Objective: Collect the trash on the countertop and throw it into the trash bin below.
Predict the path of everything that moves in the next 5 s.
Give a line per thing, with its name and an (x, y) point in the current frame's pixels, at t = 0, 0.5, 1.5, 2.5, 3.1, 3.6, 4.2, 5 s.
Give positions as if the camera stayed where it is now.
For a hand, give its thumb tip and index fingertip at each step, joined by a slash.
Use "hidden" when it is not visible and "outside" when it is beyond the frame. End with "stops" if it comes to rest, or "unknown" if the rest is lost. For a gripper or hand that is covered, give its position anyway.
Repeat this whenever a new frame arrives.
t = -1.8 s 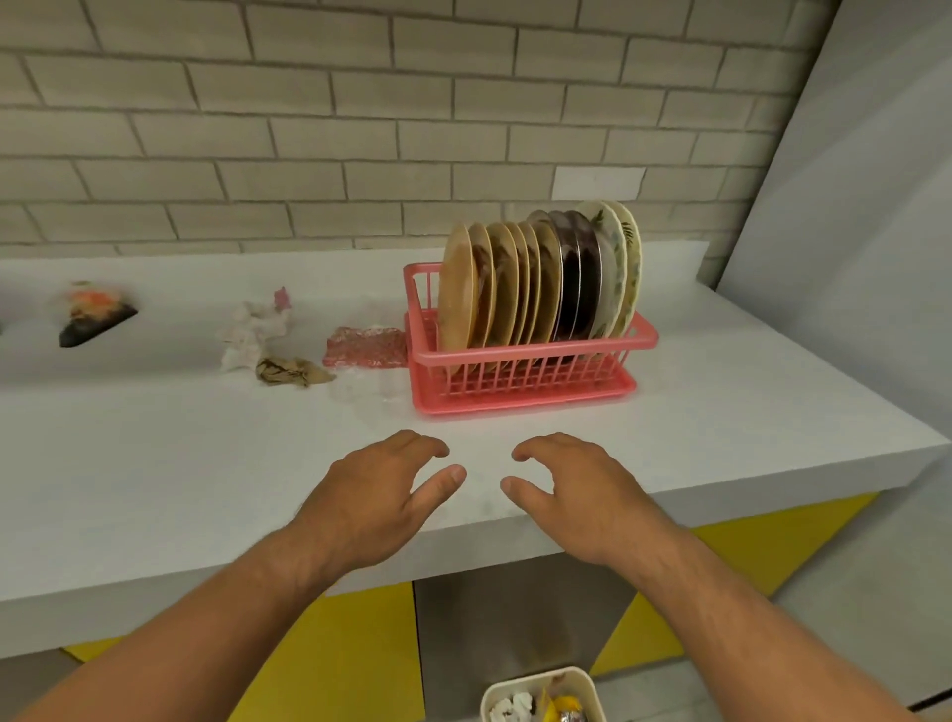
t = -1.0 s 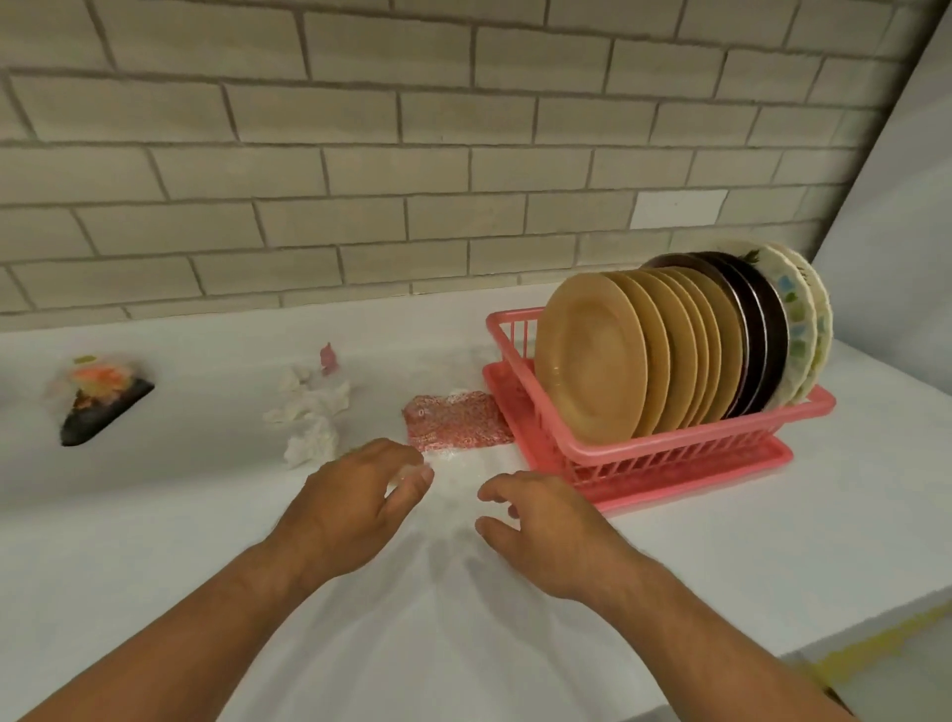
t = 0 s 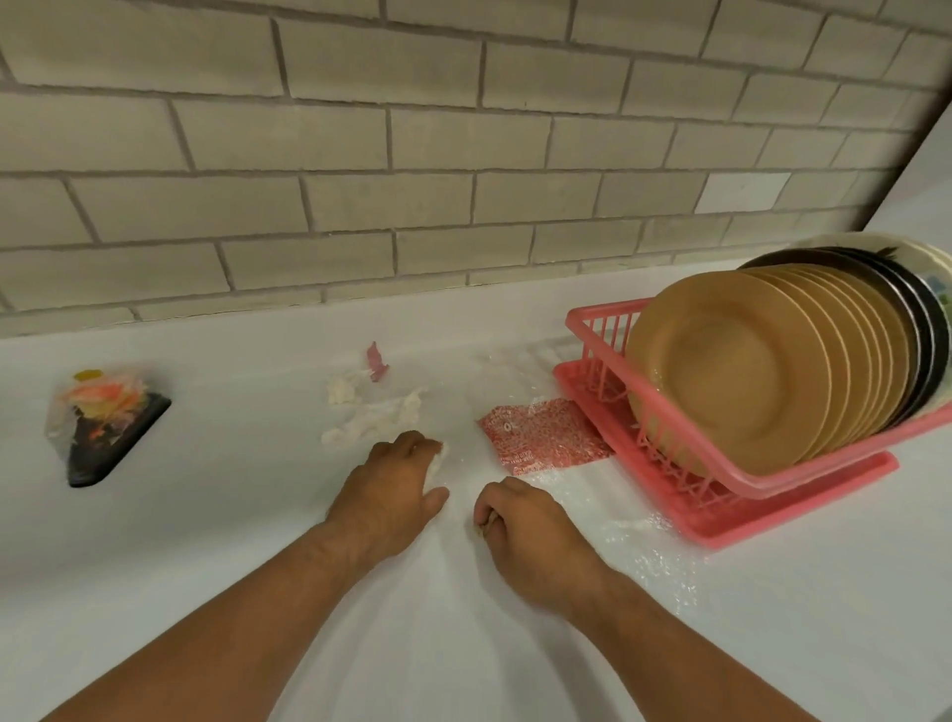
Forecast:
crumpled brown paper: (494, 503) (515, 498) (504, 457) hidden hidden outside outside outside
crumpled white tissue wad: (436, 460) (462, 544) hidden hidden hidden hidden hidden hidden
small white tissue scrap: (344, 390) (344, 390) hidden (359, 381) (539, 462) (709, 569) outside outside
clear wrapper with pink end: (376, 362) (363, 417) (418, 456) (445, 441) (562, 462) (662, 550) outside outside
left hand: (446, 484)/(438, 440) (459, 538)/(462, 543) (367, 374)/(368, 377) (367, 384)/(363, 391) (582, 479)/(560, 470) (708, 576)/(740, 583) outside outside
right hand: (498, 512)/(477, 523) (479, 487)/(511, 517) (479, 456)/(484, 473) (486, 515)/(507, 534) (630, 524)/(659, 524) (826, 558)/(864, 592) outside outside

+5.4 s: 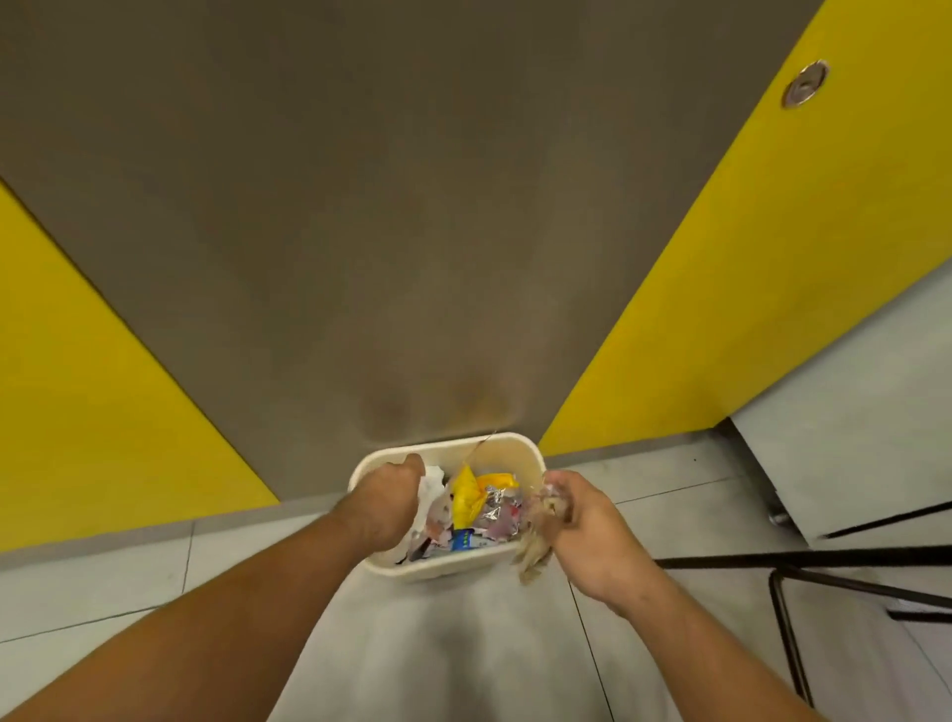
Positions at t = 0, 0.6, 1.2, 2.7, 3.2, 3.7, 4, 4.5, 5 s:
crumpled brown paper: (535, 545) (456, 538) hidden hidden hidden hidden hidden hidden hidden
small white tissue scrap: (427, 485) (428, 501) (405, 510) hidden hidden hidden hidden hidden hidden
left hand: (407, 499)/(412, 474) (420, 496)/(427, 479) (406, 458)/(407, 461) unknown
right hand: (537, 514)/(529, 489) (468, 501)/(465, 485) (443, 493)/(462, 444) unknown

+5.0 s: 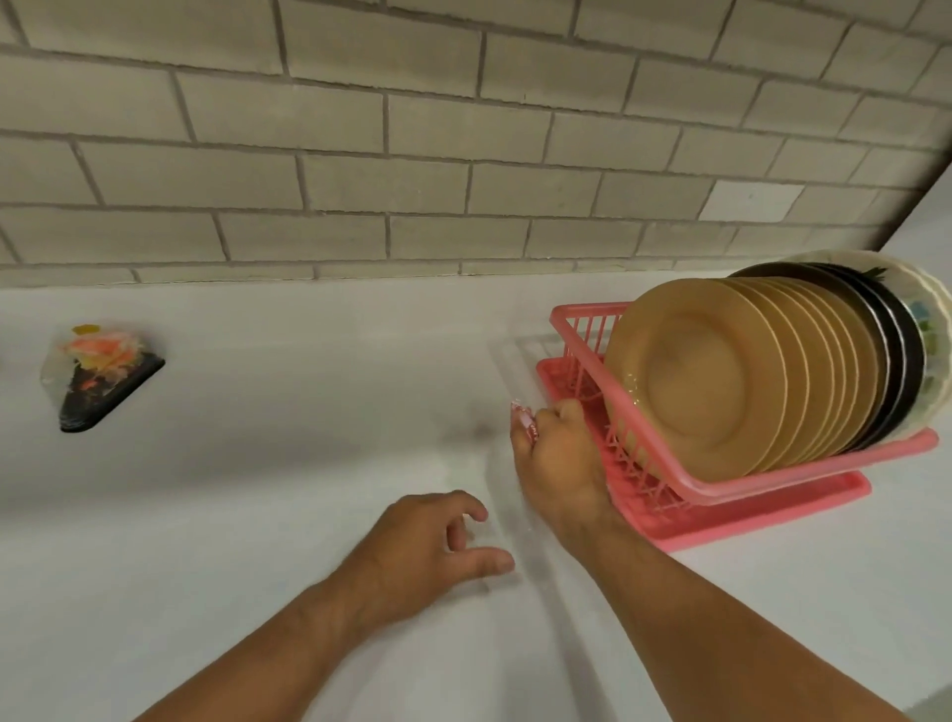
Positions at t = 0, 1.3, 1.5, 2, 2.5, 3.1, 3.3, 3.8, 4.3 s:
long crumpled white tissue: (467, 531) hidden hidden hidden outside outside outside outside outside
red-patterned clear plastic bag: (525, 423) (829, 606) (878, 675) outside outside outside outside outside outside
left hand: (514, 562)/(492, 526) (743, 639)/(704, 690) (758, 660)/(704, 715) outside outside outside outside outside outside
right hand: (518, 410)/(528, 437) (819, 629)/(802, 583) (844, 698)/(877, 718) outside outside outside outside outside outside

